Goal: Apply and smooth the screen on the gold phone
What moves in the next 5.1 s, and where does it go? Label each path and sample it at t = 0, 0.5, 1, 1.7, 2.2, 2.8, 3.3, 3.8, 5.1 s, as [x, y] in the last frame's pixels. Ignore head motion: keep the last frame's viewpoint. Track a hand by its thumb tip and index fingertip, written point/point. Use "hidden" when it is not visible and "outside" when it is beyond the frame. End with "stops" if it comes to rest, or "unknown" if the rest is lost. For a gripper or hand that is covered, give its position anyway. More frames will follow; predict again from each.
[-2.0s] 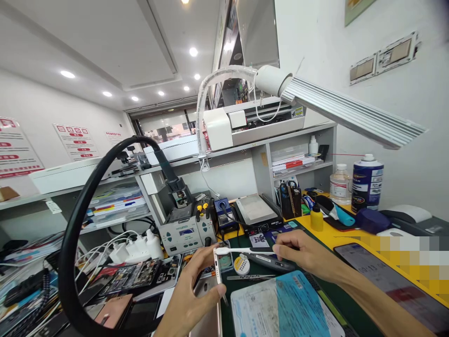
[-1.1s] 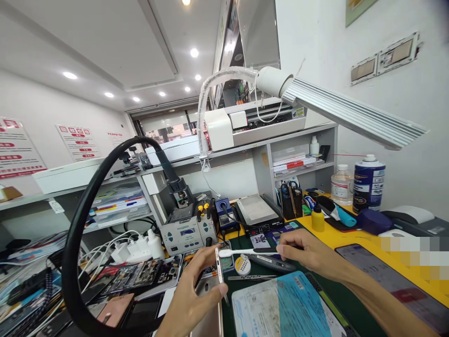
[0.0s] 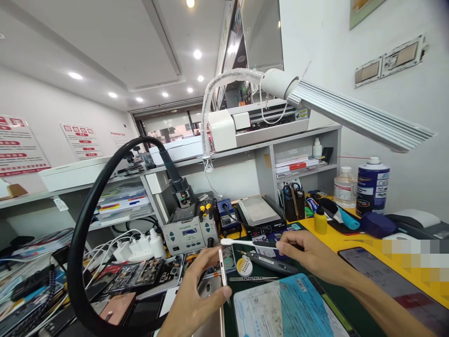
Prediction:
gold phone with white front: [224, 272] [223, 270] [224, 274] [217, 264] [230, 274] [244, 271] [265, 285] [272, 300] [278, 322]
white toothbrush: [255, 244] [256, 270] [254, 264] [281, 242] [294, 231] [292, 231] [284, 234] [273, 239] [273, 239]
left hand: [227, 282]/[222, 246] [228, 284]/[224, 248] [226, 284]/[223, 249] [222, 272]/[222, 247] [231, 269]/[229, 276] [244, 264]/[240, 258] [263, 281]/[260, 261] [275, 304]/[271, 288] [265, 319]/[273, 309]
right hand: [274, 246]/[286, 258] [277, 258]/[291, 271] [273, 249]/[286, 266] unknown

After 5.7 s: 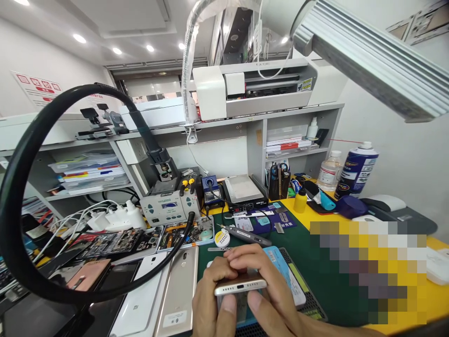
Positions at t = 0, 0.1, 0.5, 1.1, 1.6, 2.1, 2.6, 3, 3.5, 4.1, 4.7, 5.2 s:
gold phone with white front: [240, 295] [240, 294] [239, 289] [236, 286] [236, 282] [236, 281] [233, 282] [233, 282] [232, 282] [228, 280] [232, 273] [233, 269]
left hand: [230, 290]/[239, 280] [229, 289]/[239, 279] [228, 282]/[233, 270] [217, 273]/[225, 264] [215, 267]/[221, 262] [219, 265]/[222, 259] [215, 267]/[220, 261] [215, 270]/[219, 263] [220, 268]/[226, 264] [216, 269]/[222, 264] [217, 261]/[223, 264] [237, 272]/[250, 269]
right hand: [255, 291]/[234, 269] [254, 290]/[235, 268] [255, 283]/[237, 271] [258, 272]/[239, 263] [257, 264]/[240, 258] [258, 263]/[240, 257] [253, 263]/[236, 256] [252, 265]/[233, 259] [249, 267]/[231, 258] [251, 265]/[226, 262] [250, 265]/[241, 278] [242, 273]/[250, 291]

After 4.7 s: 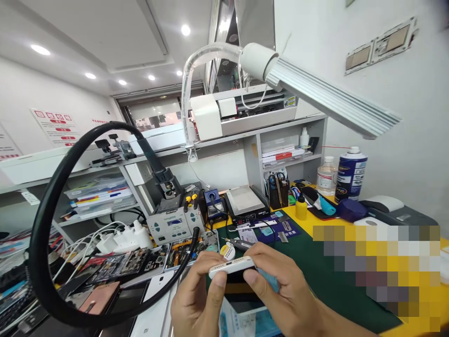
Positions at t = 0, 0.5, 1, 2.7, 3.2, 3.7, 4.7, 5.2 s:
gold phone with white front: [235, 282] [236, 277] [204, 271] [232, 259] [235, 263] [239, 275] [225, 297] [219, 282]
left hand: [221, 271]/[227, 273] [240, 280]/[250, 276] [141, 259]/[153, 259] unknown
right hand: [251, 273]/[244, 286] [244, 281]/[254, 299] [244, 277]/[241, 276] [254, 226]/[268, 246] [256, 217]/[265, 250] [250, 221]/[258, 253] [249, 218]/[234, 228] [240, 309]/[241, 288]

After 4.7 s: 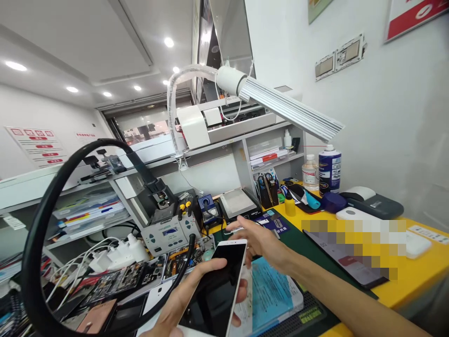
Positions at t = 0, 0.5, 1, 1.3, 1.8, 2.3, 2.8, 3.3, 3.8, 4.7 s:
gold phone with white front: [216, 290] [210, 278] [212, 275] [202, 254] [189, 226] [187, 213] [187, 212] [184, 213] [190, 213] [191, 219]
right hand: [238, 218]/[226, 230] [230, 300]/[227, 279] [233, 294]/[230, 297] [225, 273]/[223, 280] [213, 248]/[209, 241] [205, 233]/[206, 228] [205, 227]/[207, 224] [196, 238]/[206, 228] [196, 248]/[205, 228] [196, 255]/[205, 230]

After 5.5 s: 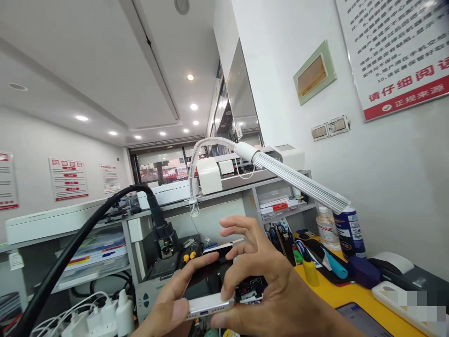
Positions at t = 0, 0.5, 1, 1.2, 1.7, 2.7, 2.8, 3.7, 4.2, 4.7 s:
gold phone with white front: [209, 281] [205, 279] [201, 270] [207, 270] [205, 277] [178, 267] [178, 268] [180, 265] stops
right hand: [213, 331]/[224, 305] [220, 307]/[231, 298] [218, 293]/[223, 298] [220, 293]/[221, 303] [223, 295]/[229, 294] [230, 266]/[222, 277] [229, 269]/[222, 279] [224, 278]/[214, 283] [220, 281]/[216, 283] [220, 281]/[215, 284]

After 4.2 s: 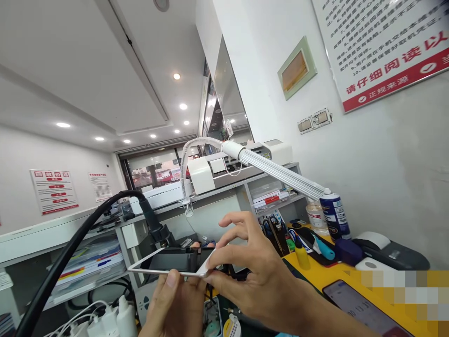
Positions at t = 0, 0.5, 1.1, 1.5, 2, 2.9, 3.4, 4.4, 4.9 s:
gold phone with white front: [175, 262] [175, 261] [173, 262] [169, 263] [169, 265] [179, 256] [183, 257] [185, 265] [188, 267]
left hand: [176, 269]/[182, 261] [175, 267]/[183, 261] [176, 268]/[177, 246] [175, 271]/[172, 245] unknown
right hand: [211, 273]/[207, 275] [211, 273]/[206, 276] [213, 272]/[206, 277] [221, 272]/[211, 283] [223, 276]/[208, 283] [224, 274]/[208, 278] [229, 277]/[210, 280] [241, 320]/[204, 295] [231, 297]/[197, 291]

